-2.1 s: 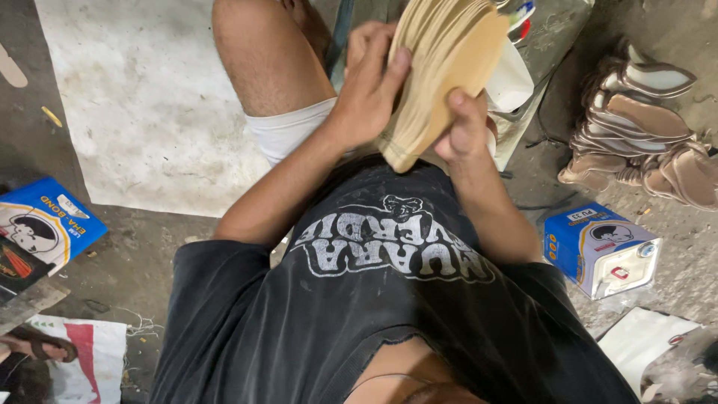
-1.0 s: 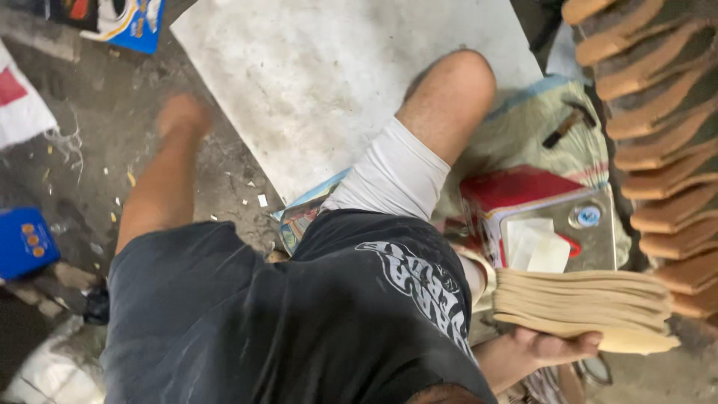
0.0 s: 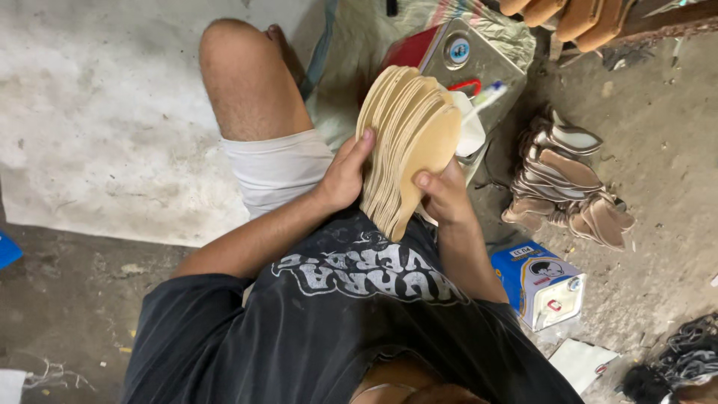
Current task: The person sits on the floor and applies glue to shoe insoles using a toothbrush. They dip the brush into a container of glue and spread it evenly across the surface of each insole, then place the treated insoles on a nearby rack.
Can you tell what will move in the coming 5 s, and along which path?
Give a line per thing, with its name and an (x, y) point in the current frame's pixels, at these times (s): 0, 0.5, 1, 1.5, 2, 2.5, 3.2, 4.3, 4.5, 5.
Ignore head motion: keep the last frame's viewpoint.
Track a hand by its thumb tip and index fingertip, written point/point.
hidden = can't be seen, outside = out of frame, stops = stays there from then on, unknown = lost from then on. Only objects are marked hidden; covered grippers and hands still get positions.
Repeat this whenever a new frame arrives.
thick stack of tan insoles: (406, 144) (404, 143) (416, 148) (428, 149) (542, 114) (490, 113) (512, 125) stops
blue and white toothbrush: (480, 103) (486, 111) (492, 121) (498, 112) (607, 102) (523, 103) (478, 122) (478, 126) (479, 125) (484, 149)
thin stack of tan insoles: hidden hidden hidden hidden (363, 139) (356, 140) (396, 161) (404, 156) (406, 146) (422, 133)
left hand: (368, 132)/(397, 134) (374, 138)/(385, 127) (373, 124)/(381, 113) (346, 106)/(369, 96) (354, 161)/(376, 152) (336, 143)/(365, 158) (381, 143)/(406, 166) (394, 153)/(402, 153) (395, 149)/(401, 141) (408, 137)/(408, 128)
right hand: (423, 176)/(423, 128) (423, 173)/(428, 125) (436, 170)/(434, 132) (454, 170)/(443, 134) (538, 131)/(571, 95) (485, 116)/(515, 89) (424, 129)/(445, 127) (440, 132)/(460, 129) (436, 130)/(460, 131) (443, 148)/(460, 152)

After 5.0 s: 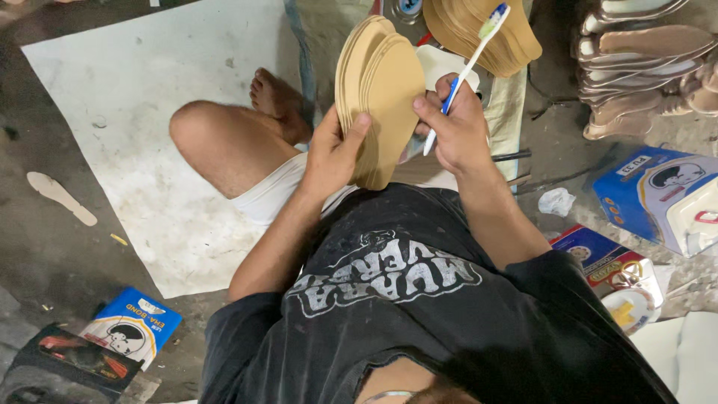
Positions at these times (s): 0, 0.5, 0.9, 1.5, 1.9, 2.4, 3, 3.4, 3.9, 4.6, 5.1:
blue and white toothbrush: (464, 76) (475, 81) (481, 82) (518, 92) (573, 106) (535, 81) (432, 93) (446, 92) (465, 66) (407, 126) (412, 102)
thin stack of tan insoles: (383, 101) (396, 103) (407, 102) (445, 103) (510, 105) (462, 88) (376, 80) (346, 125) (353, 146) (366, 153) (366, 164)
thin stack of tan insoles: hidden hidden (370, 60) (365, 40) outside outside (377, 46) stops
left hand: (364, 117)/(367, 104) (365, 106)/(372, 97) (371, 103)/(370, 86) (357, 60)/(350, 46) outside (403, 10)/outside (350, 64)/(336, 17) (307, 83)/(357, 67) (315, 124)/(370, 112) (322, 128)/(354, 91) (305, 134)/(382, 109)
right hand: (416, 102)/(440, 94) (427, 96)/(451, 95) (439, 87)/(458, 89) (474, 89)/(492, 93) (534, 103)/(552, 96) (487, 87)/(509, 85) (381, 151)/(413, 117) (440, 113)/(450, 105) (466, 80)/(460, 69) (426, 131)/(424, 118) (429, 115)/(425, 102)

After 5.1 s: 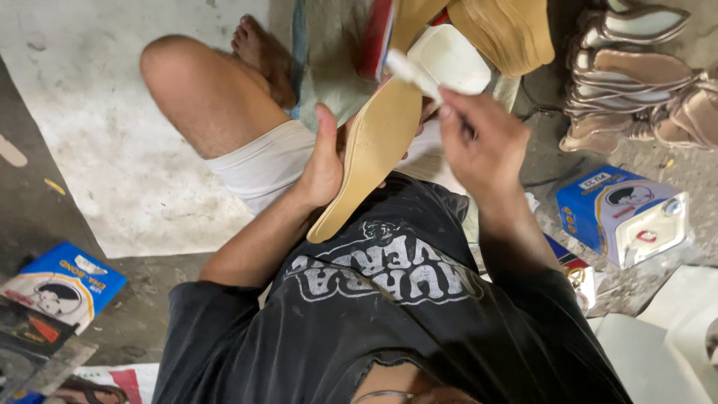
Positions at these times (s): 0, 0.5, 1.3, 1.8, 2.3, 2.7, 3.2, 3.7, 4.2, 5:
blue and white toothbrush: (432, 93) (439, 109) (480, 122) (498, 128) (432, 87) (386, 190) (388, 140) (381, 149) (447, 68) (386, 145)
thin stack of tan insoles: (372, 151) (361, 152) (340, 110) (351, 106) (374, 123) (364, 104) (362, 103) (359, 95) (371, 110) (371, 70)
left hand: (314, 108)/(396, 94) (293, 104)/(384, 120) (294, 86)/(350, 87) (256, 80)/(367, 77) (267, 94)/(373, 58) (266, 91)/(358, 40) (262, 92)/(352, 49) (267, 85)/(348, 46) (260, 90)/(372, 57) (261, 68)/(379, 32)
right hand: (447, 110)/(446, 96) (455, 118)/(452, 109) (489, 83)/(483, 74) (510, 127)/(510, 117) (447, 111)/(447, 96) (412, 174)/(406, 167) (416, 142)/(409, 134) (406, 169)/(400, 167) (481, 97)/(477, 85) (419, 142)/(413, 133)

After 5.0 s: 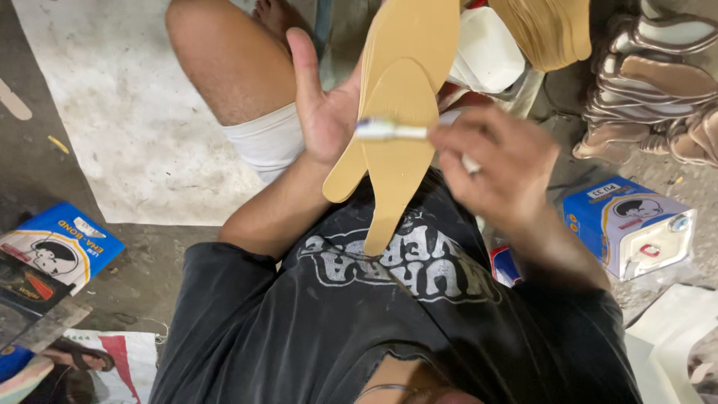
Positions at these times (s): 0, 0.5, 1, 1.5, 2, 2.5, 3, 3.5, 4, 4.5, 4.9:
blue and white toothbrush: (413, 132) (467, 144) (403, 143) (393, 126) (586, 23) (594, 24) (601, 26) (609, 27) (569, 70) (527, 116) (460, 83)
thin stack of tan insoles: (404, 50) (375, 46) (335, 60) (337, 18) outside outside outside (389, 76) (371, 111) (389, 104) (401, 122)
single tan insole: (397, 146) (386, 133) (381, 84) (386, 70) outside hidden hidden hidden hidden hidden hidden
left hand: (286, 37)/(417, 9) (276, 47)/(391, 36) (255, 71)/(334, 4) (244, 66)/outside outside outside outside (347, 47)/(411, 56) (334, 78)/(397, 86) (296, 75)/(388, 44) (302, 90)/(405, 55)
right hand: (447, 132)/(443, 122) (429, 163)/(442, 121) (372, 166)/(449, 58) (375, 145)/(460, 36) (552, 46)/outside unknown

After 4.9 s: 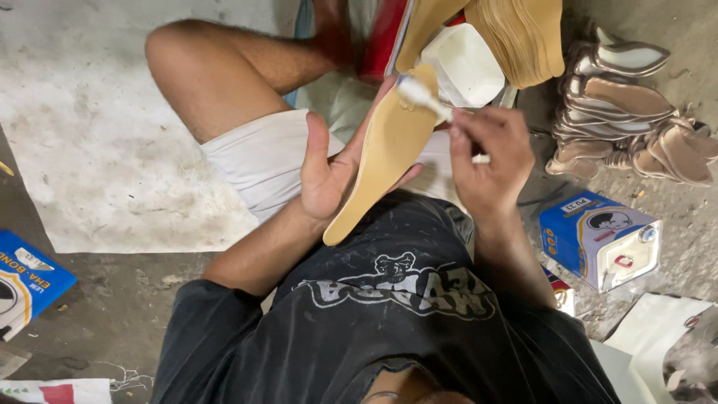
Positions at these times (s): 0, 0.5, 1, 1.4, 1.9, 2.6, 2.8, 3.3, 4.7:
blue and white toothbrush: (440, 110) (481, 85) (464, 94) (476, 77) (455, 120) (490, 140) (440, 151) (416, 134) (437, 128)
thin stack of tan insoles: (388, 144) (385, 151) (373, 148) (368, 143) (357, 118) (366, 99) (390, 103) (390, 109) (399, 108)
left hand: (298, 113)/(391, 84) (291, 113)/(397, 90) (268, 116)/(384, 102) (255, 111)/(381, 107) (262, 103)/(365, 94) (265, 99)/(364, 75) (283, 104)/(384, 77) (288, 111)/(385, 82) (287, 85)/(398, 54)
right hand: (454, 129)/(456, 116) (485, 116)/(489, 105) (477, 123)/(477, 110) (503, 98)/(505, 85) (482, 141)/(480, 134) (506, 148)/(503, 139) (458, 156)/(458, 144) (440, 139)/(438, 129) (460, 149)/(454, 142)

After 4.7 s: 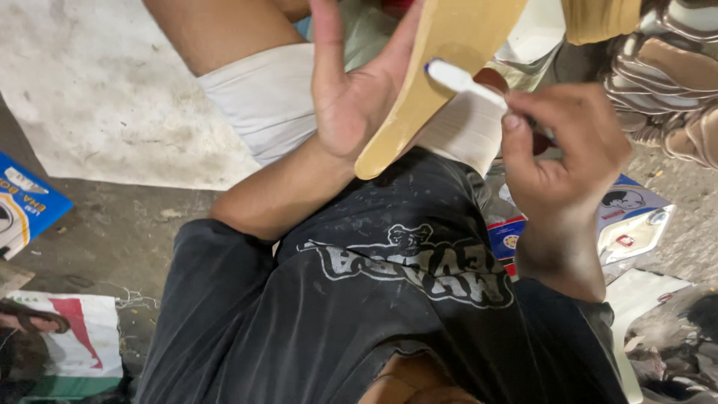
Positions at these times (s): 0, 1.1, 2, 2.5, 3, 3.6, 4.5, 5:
blue and white toothbrush: (485, 93) (473, 70) outside hidden hidden hidden (450, 112) (505, 66)
thin stack of tan insoles: (443, 62) (428, 46) outside outside outside (398, 87) (417, 101) (409, 104)
single tan insole: hidden (447, 49) outside hidden hidden hidden hidden hidden
left hand: (307, 14)/outside (357, 119)/outside outside outside outside (311, 45)/(416, 48) (306, 66)/(429, 52) (292, 66)/(427, 56)
right hand: (508, 122)/(504, 113) (422, 105)/outside outside unknown

